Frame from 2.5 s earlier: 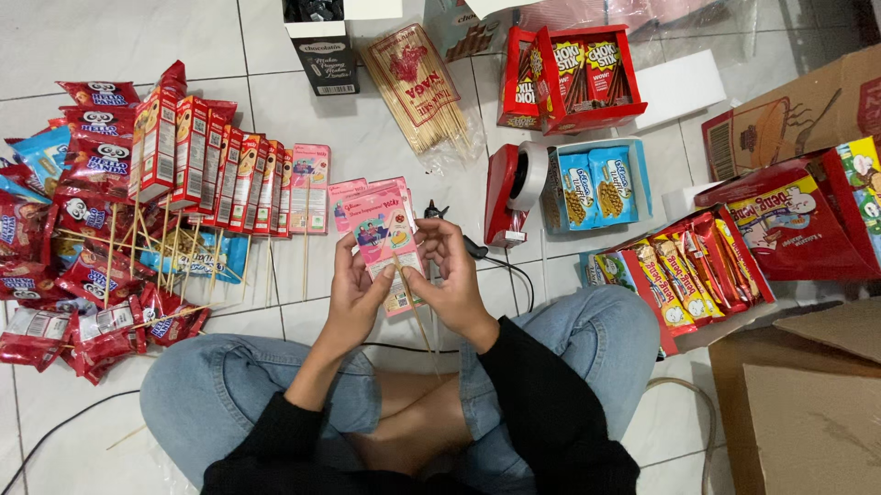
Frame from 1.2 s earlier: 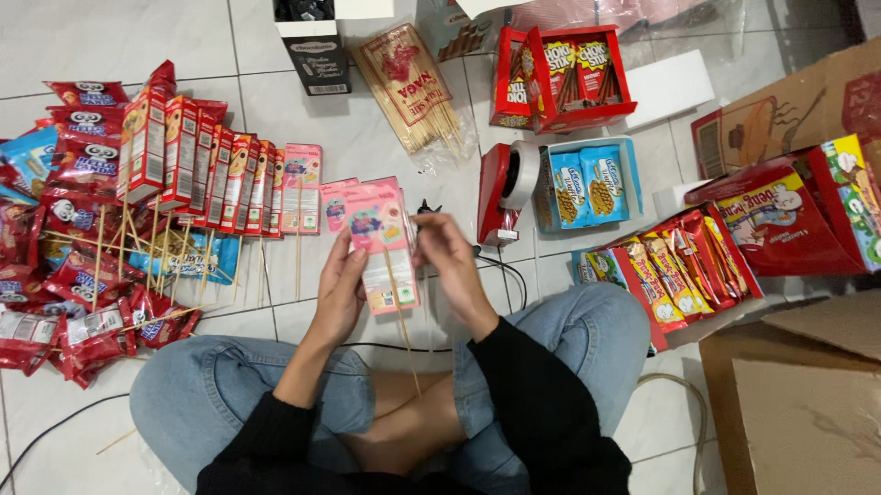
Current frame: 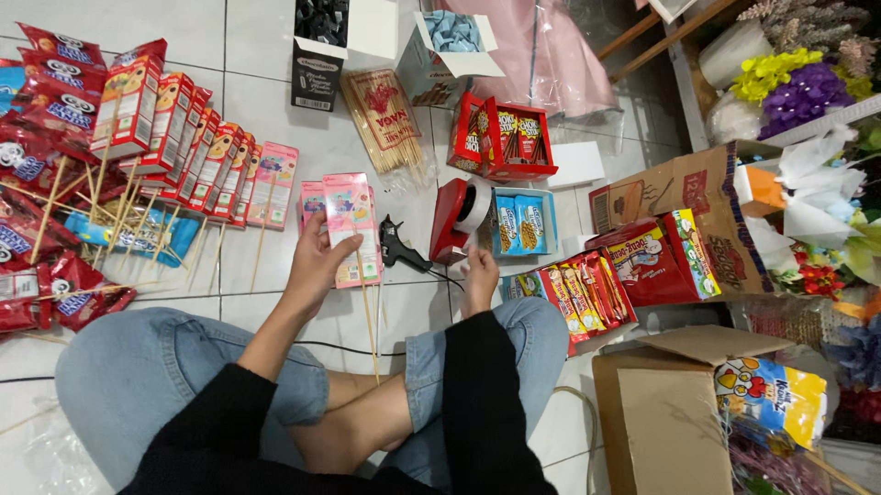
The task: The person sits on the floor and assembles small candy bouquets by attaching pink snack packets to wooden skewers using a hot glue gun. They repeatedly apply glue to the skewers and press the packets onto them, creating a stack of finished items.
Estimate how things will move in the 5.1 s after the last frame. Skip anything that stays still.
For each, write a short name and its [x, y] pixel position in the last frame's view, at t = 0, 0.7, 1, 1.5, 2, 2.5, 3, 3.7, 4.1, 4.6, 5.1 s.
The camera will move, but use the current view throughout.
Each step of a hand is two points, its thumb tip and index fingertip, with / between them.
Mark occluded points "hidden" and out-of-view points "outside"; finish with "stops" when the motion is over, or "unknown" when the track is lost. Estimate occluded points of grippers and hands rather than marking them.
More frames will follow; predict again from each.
pink snack box with skewer: [352, 230] [351, 230] [371, 239] [380, 250] [381, 248] [377, 242] [375, 232] [364, 226] [362, 224] [361, 232] [373, 231]
left hand: [354, 239]/[335, 210] [373, 264]/[339, 206] [385, 296]/[338, 195] [395, 305]/[377, 198] [395, 300]/[373, 199] [386, 284]/[374, 197] [380, 266]/[371, 198] [377, 261]/[347, 201] [378, 265]/[350, 208] [380, 267]/[346, 213] [385, 267]/[357, 211]
right hand: [473, 246]/[467, 257] [437, 268]/[437, 273] [429, 238]/[419, 235] [394, 277]/[385, 277] [389, 284]/[378, 277] [384, 278]/[378, 243] [389, 271]/[422, 208] [393, 256]/[403, 261] [392, 254]/[401, 259] [392, 256]/[409, 259] [401, 243]/[399, 232]

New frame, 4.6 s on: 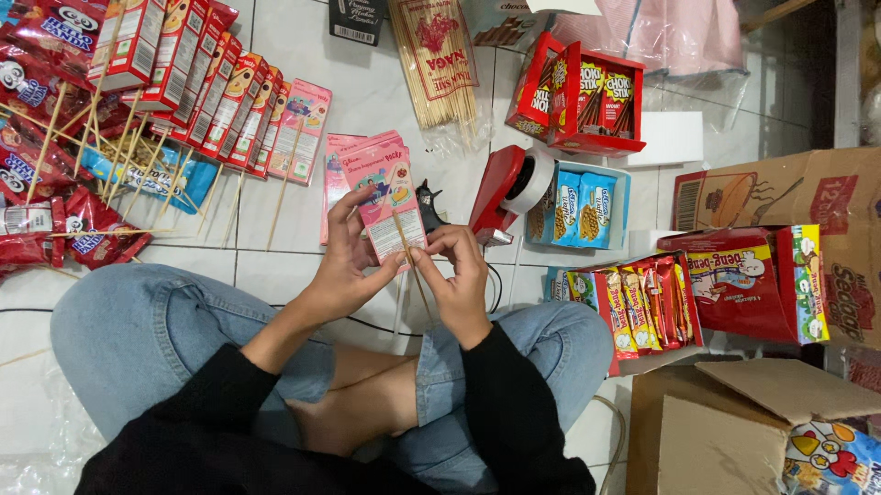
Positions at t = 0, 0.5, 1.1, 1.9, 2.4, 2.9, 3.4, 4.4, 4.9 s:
pink snack box with skewer: [388, 205] [402, 205] [350, 134] [285, 118] stops
left hand: [400, 258]/[365, 190] [404, 261]/[377, 189] [184, 131]/[116, 89] [122, 116]/[94, 93] [190, 132]/[169, 104] [379, 241]/[346, 168] [379, 252]/[348, 174] [380, 250]/[349, 174] [382, 233]/[351, 170]
right hand: [415, 248]/[434, 254] [428, 234]/[428, 217] [328, 182]/[355, 168] [271, 185]/[274, 138] [368, 223]/[371, 193] [442, 255]/[450, 218] [450, 251]/[454, 219] [410, 263]/[413, 264] [401, 278]/[405, 285]

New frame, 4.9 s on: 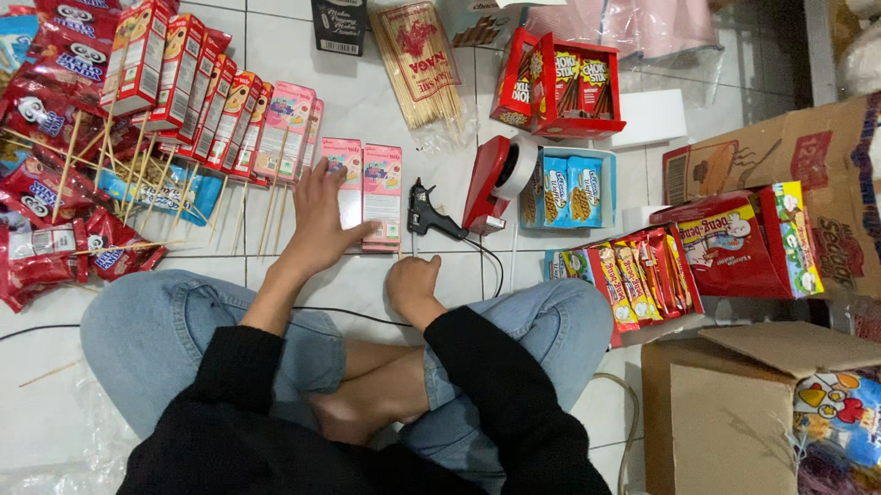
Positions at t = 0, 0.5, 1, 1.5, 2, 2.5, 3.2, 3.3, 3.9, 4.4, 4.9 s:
black hot glue gun: [429, 214] [429, 214] [429, 214] [420, 209] [438, 195] [433, 184] [434, 182] [436, 183] [423, 188] [417, 200] [406, 211]
wooden skewer: hidden [437, 235] [365, 249] [349, 234] [337, 232] [353, 238] [360, 244] [360, 243] stops
wooden skewer: hidden [432, 230] [359, 247] [344, 232] [332, 227] [349, 223] [357, 229] [357, 228] [358, 225] [355, 223] [349, 217]
left hand: [377, 224]/[344, 169] [352, 212]/[355, 191] [372, 244]/[371, 228] [355, 231]/[356, 219] [344, 234]/[338, 219] [359, 245]/[357, 233] [365, 249]/[363, 234] [363, 249]/[363, 234] [362, 246]/[360, 231] [358, 240]/[356, 227] [350, 236]/[348, 224]
right hand: [403, 273]/[407, 279] [446, 260]/[443, 267] [356, 284]/[354, 281] [449, 234]/[444, 204] [455, 231]/[450, 183] [423, 209]/[418, 213] [425, 213]/[423, 220] [428, 214]/[425, 220] [415, 217]/[424, 236] [416, 230]/[416, 235] [408, 236]/[409, 239]

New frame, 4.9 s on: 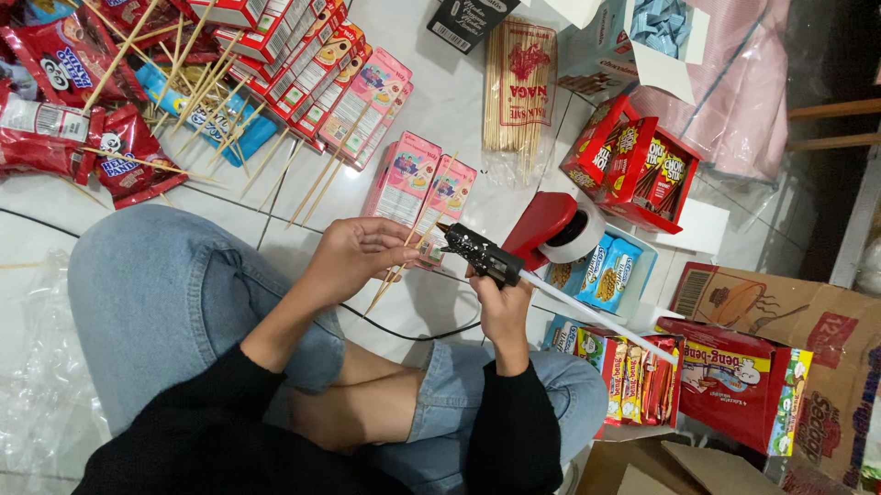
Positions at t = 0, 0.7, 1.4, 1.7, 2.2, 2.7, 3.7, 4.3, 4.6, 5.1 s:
black hot glue gun: [480, 254] [470, 259] [489, 252] [488, 252] [491, 250] [506, 245] [558, 251] [562, 254] [563, 255] [508, 220]
wooden skewer: [413, 231] [413, 223] [415, 222] [415, 224] [416, 229] [417, 234] [405, 258] stops
left hand: [409, 253]/[407, 236] [412, 251]/[410, 236] [410, 251]/[408, 236] [413, 254]/[413, 239] [414, 257]/[412, 242] [415, 263]/[414, 246] [413, 276]/[401, 258] stops
right hand: [469, 277]/[468, 280] [464, 281]/[460, 280] [471, 274]/[470, 281] [472, 278]/[469, 275] [475, 274]/[473, 273] [484, 270]/[481, 271] [522, 264]/[514, 256] [523, 270]/[516, 258] [524, 268]/[517, 257] [468, 223]/[462, 240]

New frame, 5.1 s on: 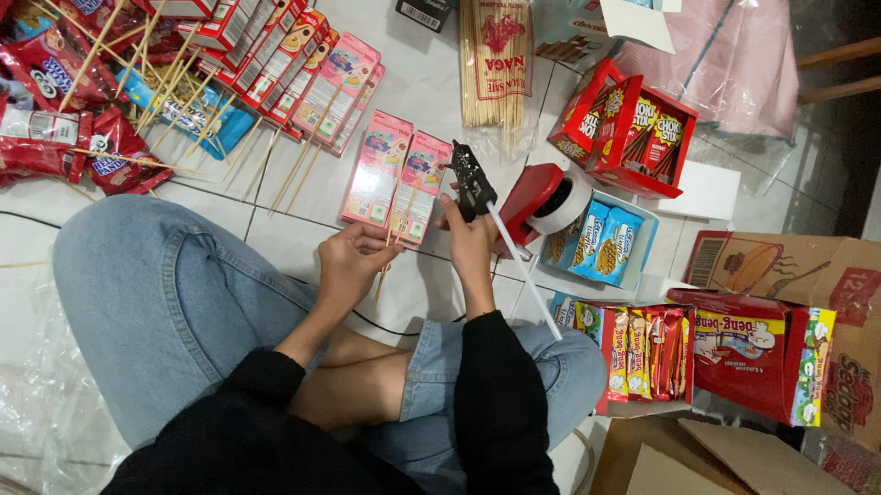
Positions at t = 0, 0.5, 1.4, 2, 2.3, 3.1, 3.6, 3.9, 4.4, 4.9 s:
black hot glue gun: [472, 183] [483, 181] [477, 202] [478, 204] [472, 207] [485, 207] [482, 238] [480, 236] [475, 239] [469, 245]
wooden skewer: [388, 231] [385, 233] [378, 265] [377, 274] [372, 278] [369, 284] [367, 280] [361, 285] stops
left hand: [396, 249]/[383, 236] [396, 252]/[384, 236] [385, 255]/[380, 242] [387, 259]/[382, 247] [383, 257]/[379, 244] [386, 259]/[382, 246] stops
right hand: [439, 194]/[436, 212] [452, 189]/[451, 197] [451, 230]/[454, 231] [452, 235]/[454, 232] [445, 239]/[449, 237] [455, 237]/[457, 232] [455, 258]/[457, 253] [452, 259]/[453, 256] [448, 262]/[451, 260] [447, 272]/[448, 276]

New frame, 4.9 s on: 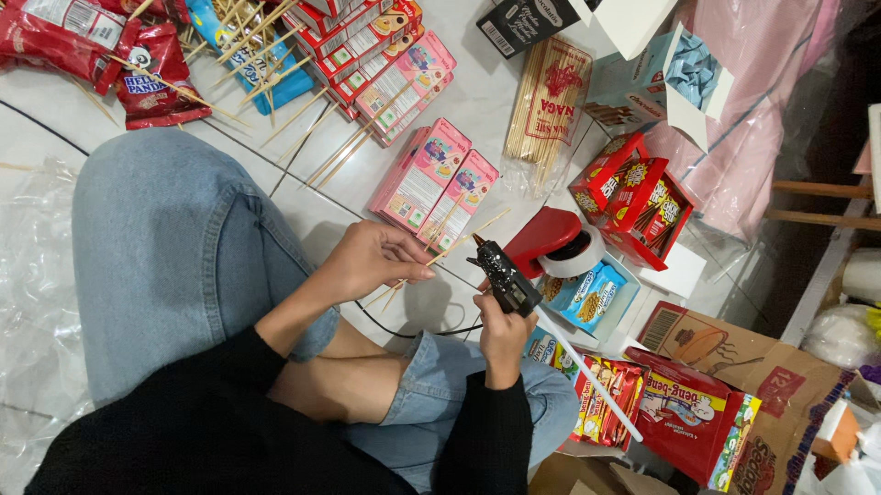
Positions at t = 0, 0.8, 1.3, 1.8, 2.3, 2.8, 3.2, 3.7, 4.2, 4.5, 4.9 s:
black hot glue gun: [505, 276] [489, 280] [483, 280] [497, 272] [505, 276] [507, 275] [508, 275] [523, 249] [485, 236] [485, 239] [494, 253]
wooden skewer: [443, 254] [438, 251] [438, 248] [424, 256] stops
wooden skewer: [395, 292] [396, 289] [396, 288] [400, 255] [404, 230] [403, 228] [403, 230] [402, 230] [401, 232] [400, 235] [402, 240]
left hand: [431, 278]/[429, 262] [428, 272]/[426, 256] [428, 270]/[426, 254] [417, 261]/[411, 244] [403, 251]/[396, 238] [404, 248]/[394, 237] [402, 250]/[394, 238] [399, 250]/[393, 239] [399, 249]/[394, 239] [402, 251]/[384, 233] [410, 239]/[376, 212]
right hand: [477, 295]/[477, 299] [465, 301]/[468, 299] [459, 300]/[463, 301] [476, 289]/[471, 289] [482, 293]/[481, 285] [484, 294]/[482, 286] [484, 292]/[483, 285] [510, 261]/[523, 243] [496, 282]/[501, 239] [470, 265]/[503, 234] [412, 250]/[476, 236]

